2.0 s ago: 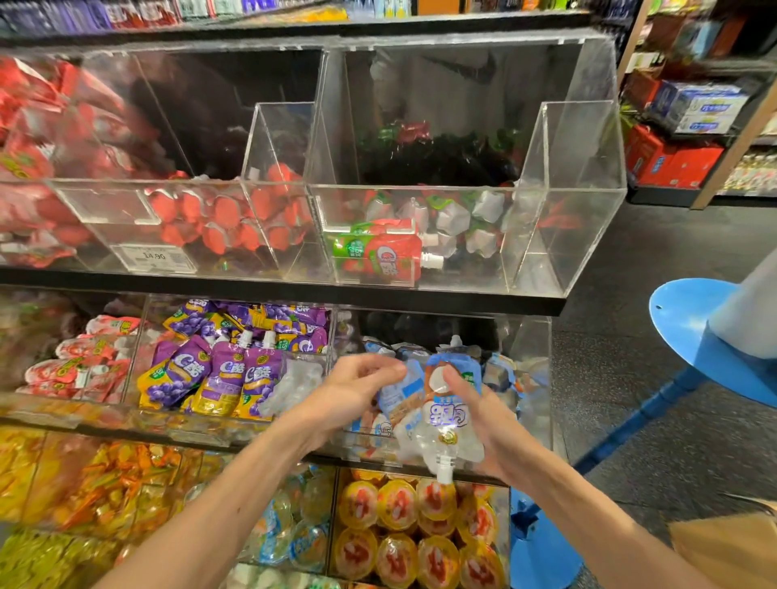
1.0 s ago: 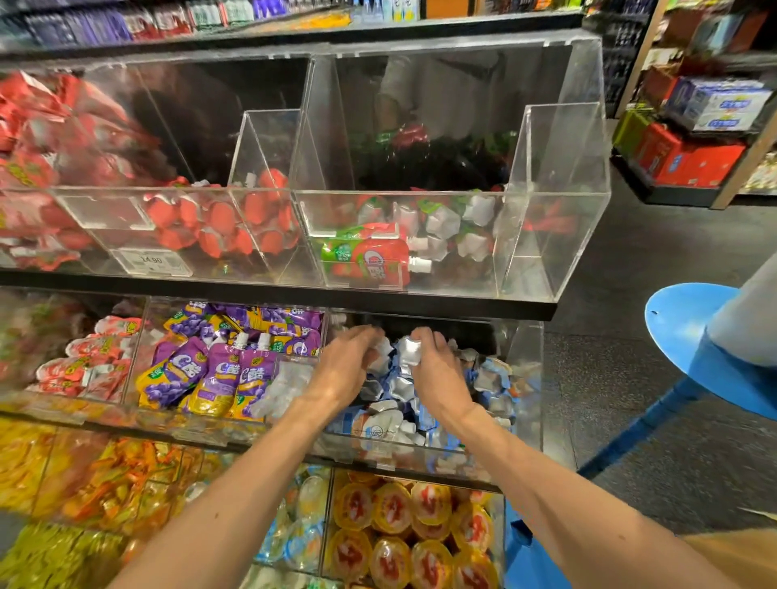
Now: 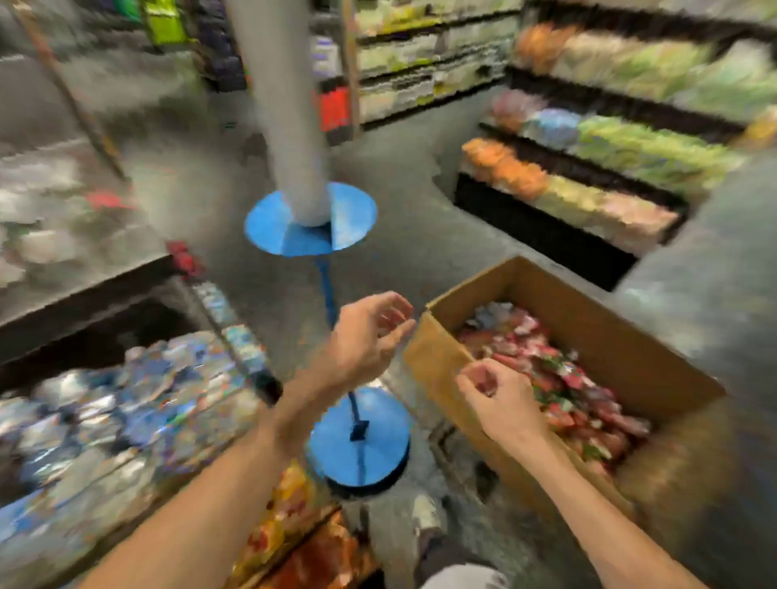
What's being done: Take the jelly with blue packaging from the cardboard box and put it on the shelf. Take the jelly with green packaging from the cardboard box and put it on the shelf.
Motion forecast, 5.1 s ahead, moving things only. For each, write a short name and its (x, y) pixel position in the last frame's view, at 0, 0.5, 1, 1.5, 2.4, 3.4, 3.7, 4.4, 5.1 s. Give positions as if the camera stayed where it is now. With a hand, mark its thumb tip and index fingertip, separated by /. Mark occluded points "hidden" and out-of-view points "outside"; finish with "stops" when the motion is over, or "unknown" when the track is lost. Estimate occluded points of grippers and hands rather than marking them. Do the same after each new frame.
red and green jelly pouch: hidden hidden hidden hidden (548, 446) (347, 340) (60, 418) outside outside
red and green jelly pouch: hidden hidden hidden (591, 465) (571, 439) (428, 313) (247, 329) (7, 241) outside
red jelly pouch: hidden hidden hidden hidden hidden (377, 285) (177, 305) outside outside
red jelly pouch: hidden hidden hidden (616, 453) (581, 427) (461, 270) (288, 263) hidden hidden
left hand: (414, 328)/(412, 323) (568, 394)/(565, 395) (576, 428)/(558, 414) (539, 453)/(539, 444) (542, 436)/(538, 439) (399, 329)/(392, 320) (182, 336)/(206, 328) outside outside
right hand: (458, 382)/(462, 385) (609, 435)/(615, 434) (605, 456)/(645, 450) (604, 457)/(638, 471) (557, 428)/(576, 442) (421, 285)/(405, 288) (196, 282)/(216, 275) outside outside

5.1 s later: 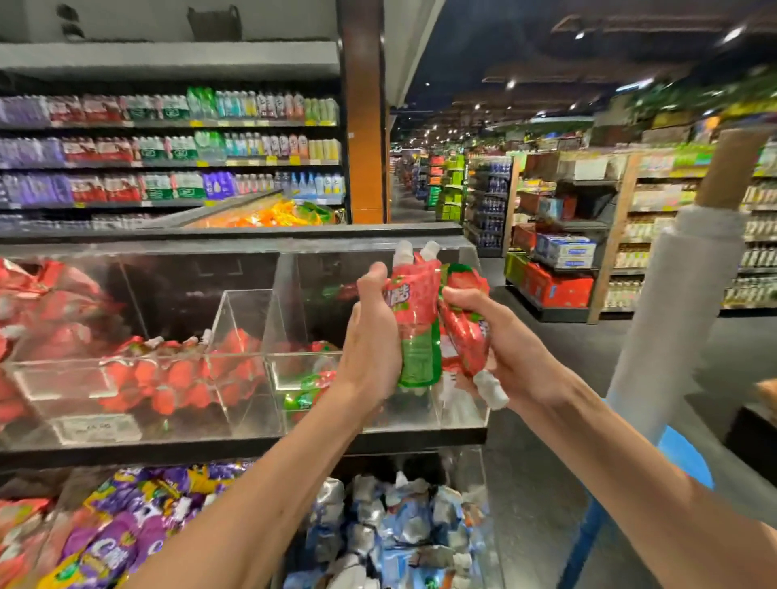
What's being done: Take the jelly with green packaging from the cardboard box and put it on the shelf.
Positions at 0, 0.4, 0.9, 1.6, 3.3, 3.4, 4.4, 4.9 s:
red and green jelly pouch: (414, 322) (411, 276) (401, 368) (400, 387) (400, 387) (400, 387) hidden hidden
red and green jelly pouch: (466, 328) (501, 278) (484, 284) (468, 294) (391, 256) (377, 283) (397, 392) (392, 392)
red jelly pouch: (430, 285) (473, 266) (460, 268) (443, 277) (431, 272) (432, 269) (445, 292) (341, 333)
red jelly pouch: hidden hidden (507, 245) (492, 256) (463, 242) (468, 237) (477, 256) (375, 293)
left hand: (390, 250)/(425, 294) (386, 248)/(407, 259) (403, 373)/(392, 365) (425, 298)/(417, 313) (387, 244)/(392, 256) (368, 256)/(367, 288) (412, 359)/(406, 364) (369, 360)/(339, 306)
right hand: (434, 297)/(413, 304) (480, 246)/(460, 258) (465, 256)/(439, 261) (444, 272)/(428, 278) (414, 230)/(404, 251) (416, 233)/(412, 247) (421, 268)/(420, 275) (324, 300)/(320, 311)

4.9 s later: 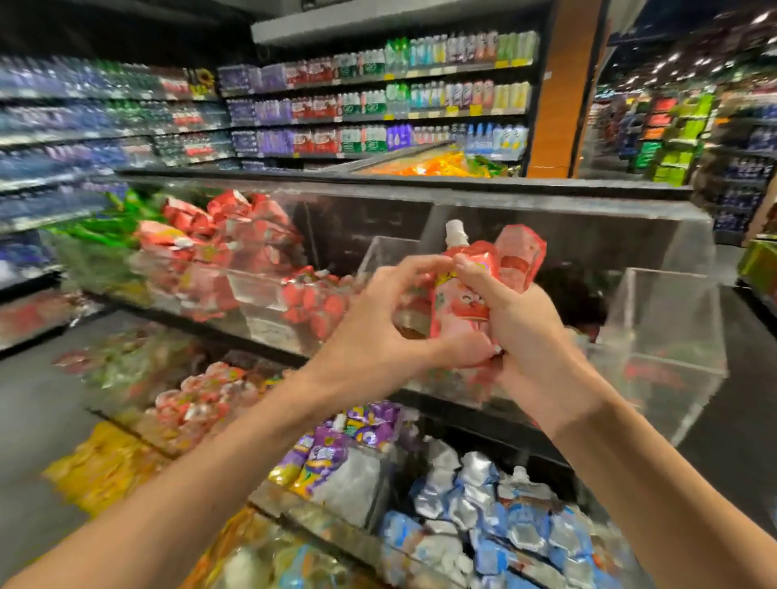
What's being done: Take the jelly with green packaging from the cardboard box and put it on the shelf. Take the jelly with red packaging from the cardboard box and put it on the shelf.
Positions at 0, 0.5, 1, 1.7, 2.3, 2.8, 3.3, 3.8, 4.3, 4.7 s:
red jelly pouch: (461, 304) (115, 353) (173, 243) (266, 299) (257, 312) (257, 312) (257, 312) hidden hidden hidden
red jelly pouch: (516, 261) (143, 381) (213, 248) (262, 223) (265, 280) (291, 305) (282, 304) hidden hidden hidden
left hand: (490, 344)/(469, 270) (144, 344)/(142, 333) (198, 247)/(202, 243) (279, 287)/(265, 288) (268, 270)/(300, 264) (267, 306)/(280, 300) (265, 237)/(265, 241) (270, 502)/(295, 473) unknown
right hand: (454, 259)/(448, 272) (198, 309)/(204, 336) (265, 212)/(285, 197) (282, 205)/(307, 199) (263, 275)/(296, 267) (302, 303)/(295, 311) (270, 260)/(291, 237) outside/(290, 572) unknown

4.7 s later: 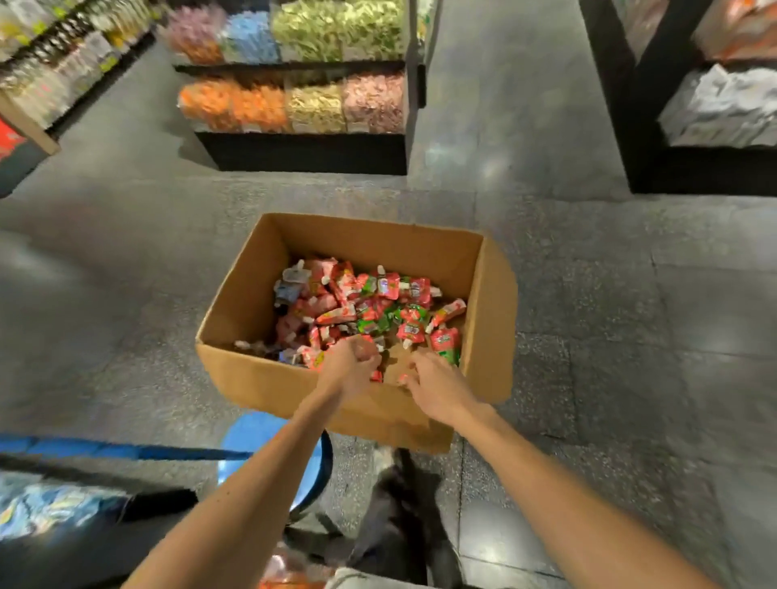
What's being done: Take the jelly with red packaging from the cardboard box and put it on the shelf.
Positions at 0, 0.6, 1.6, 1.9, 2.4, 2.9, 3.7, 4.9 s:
red jelly pouch: hidden (361, 345) (332, 351) (328, 347) (321, 294) (254, 299) hidden hidden
red jelly pouch: hidden hidden hidden hidden (338, 301) (297, 306) hidden hidden
red jelly pouch: hidden (411, 377) (405, 387) (401, 387) (394, 312) (306, 422) hidden hidden
red jelly pouch: hidden (428, 358) (411, 374) (405, 365) (383, 341) (343, 305) hidden hidden
left hand: (379, 355)/(379, 354) (360, 372)/(359, 328) (330, 353)/(346, 354) (329, 354)/(345, 352) (349, 310)/(343, 310) (304, 293)/(298, 299) unknown
right hand: (407, 368)/(406, 365) (417, 383)/(434, 355) (397, 391)/(423, 373) (384, 379)/(410, 368) (369, 322)/(385, 326) (311, 286)/(302, 302) unknown

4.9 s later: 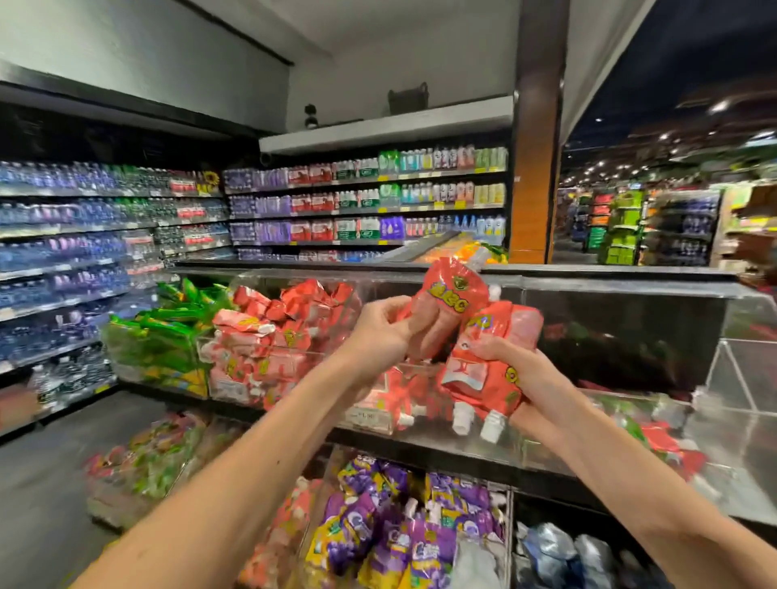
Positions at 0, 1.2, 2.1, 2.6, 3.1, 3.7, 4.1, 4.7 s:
red jelly pouch: (447, 304) (433, 408) (424, 406) stops
red jelly pouch: (486, 328) (451, 297) (391, 290) (372, 338) (369, 347) (367, 346) (367, 346) hidden
red jelly pouch: (465, 376) (469, 354) (426, 320) (419, 331) (413, 332) (412, 329) (397, 319) (407, 344)
red jelly pouch: (507, 364) (507, 343) (453, 310) (443, 320) (437, 323) (433, 322) (426, 321) (430, 337)
left hand: (438, 304)/(437, 323) (440, 397)/(443, 387) (420, 313)/(435, 287) (383, 338)/(392, 339) (383, 359)/(393, 346) (417, 294)/(424, 311) (402, 285)/(406, 288) (395, 345)/(406, 346)
right hand: (470, 353)/(455, 339) (462, 330)/(479, 319) (428, 280)/(429, 291) (410, 298)/(432, 304) (405, 308)/(423, 310) (418, 279)/(426, 296) (409, 278)/(426, 291) (428, 322)/(442, 313)

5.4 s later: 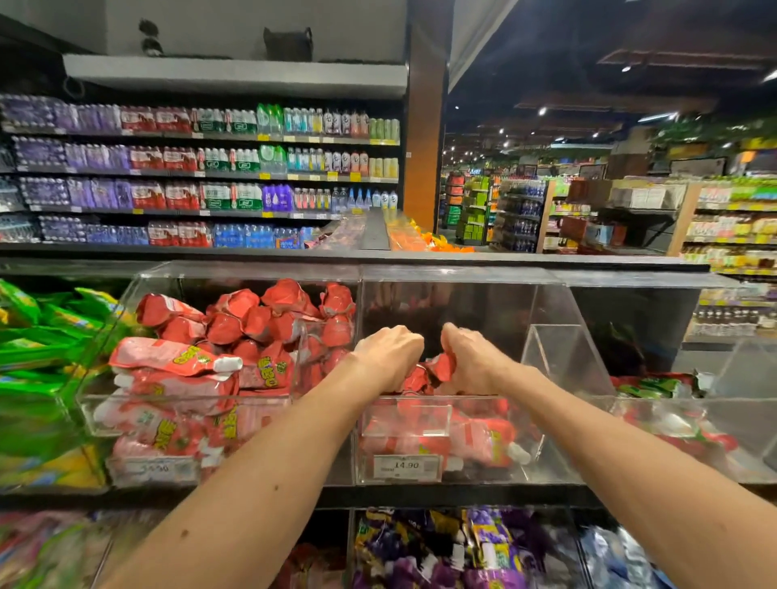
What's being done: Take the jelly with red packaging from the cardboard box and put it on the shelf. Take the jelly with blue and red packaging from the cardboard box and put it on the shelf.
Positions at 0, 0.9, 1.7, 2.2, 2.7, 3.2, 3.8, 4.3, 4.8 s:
left hand: (392, 368)/(405, 364) outside outside outside outside outside outside outside unknown
right hand: (435, 396)/(446, 354) outside outside outside outside outside outside outside unknown

